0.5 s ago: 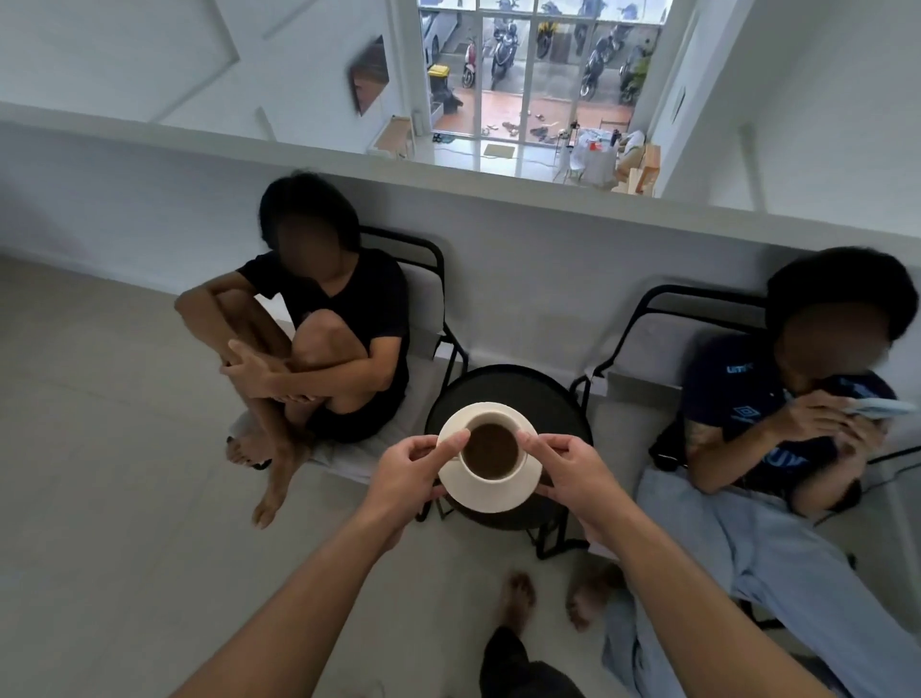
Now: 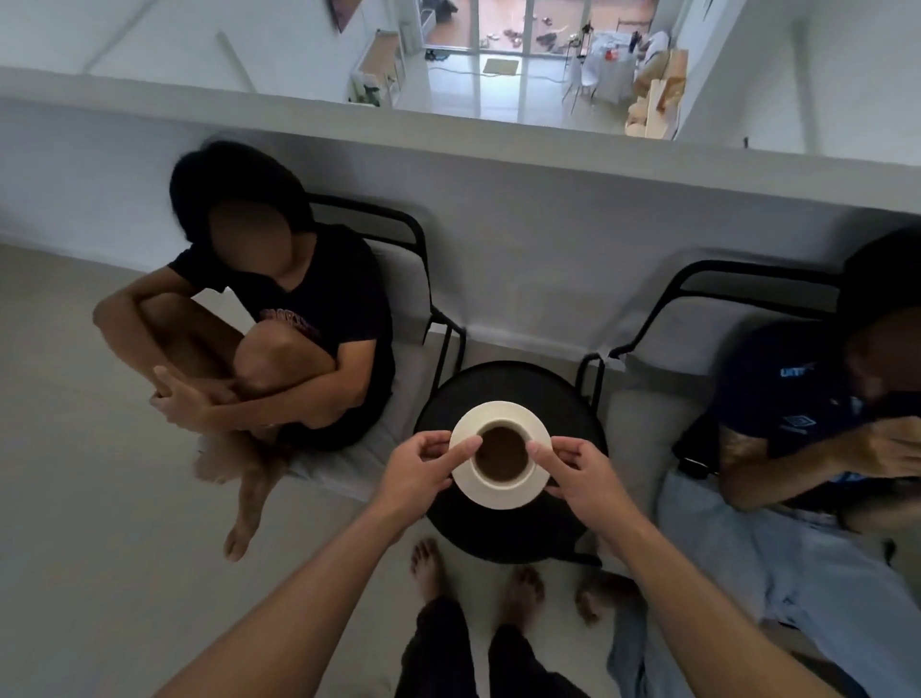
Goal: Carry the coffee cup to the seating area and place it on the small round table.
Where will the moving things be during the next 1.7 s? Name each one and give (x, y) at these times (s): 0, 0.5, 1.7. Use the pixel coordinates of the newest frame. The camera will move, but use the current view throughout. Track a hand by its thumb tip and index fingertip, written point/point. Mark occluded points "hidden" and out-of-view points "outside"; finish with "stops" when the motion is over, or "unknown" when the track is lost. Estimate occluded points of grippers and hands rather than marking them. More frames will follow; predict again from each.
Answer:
left hand: (477, 440)/(458, 439) (494, 426)/(477, 433) (492, 433)/(477, 442)
right hand: (529, 444)/(545, 442) (527, 433)/(538, 438) (518, 438)/(524, 439)

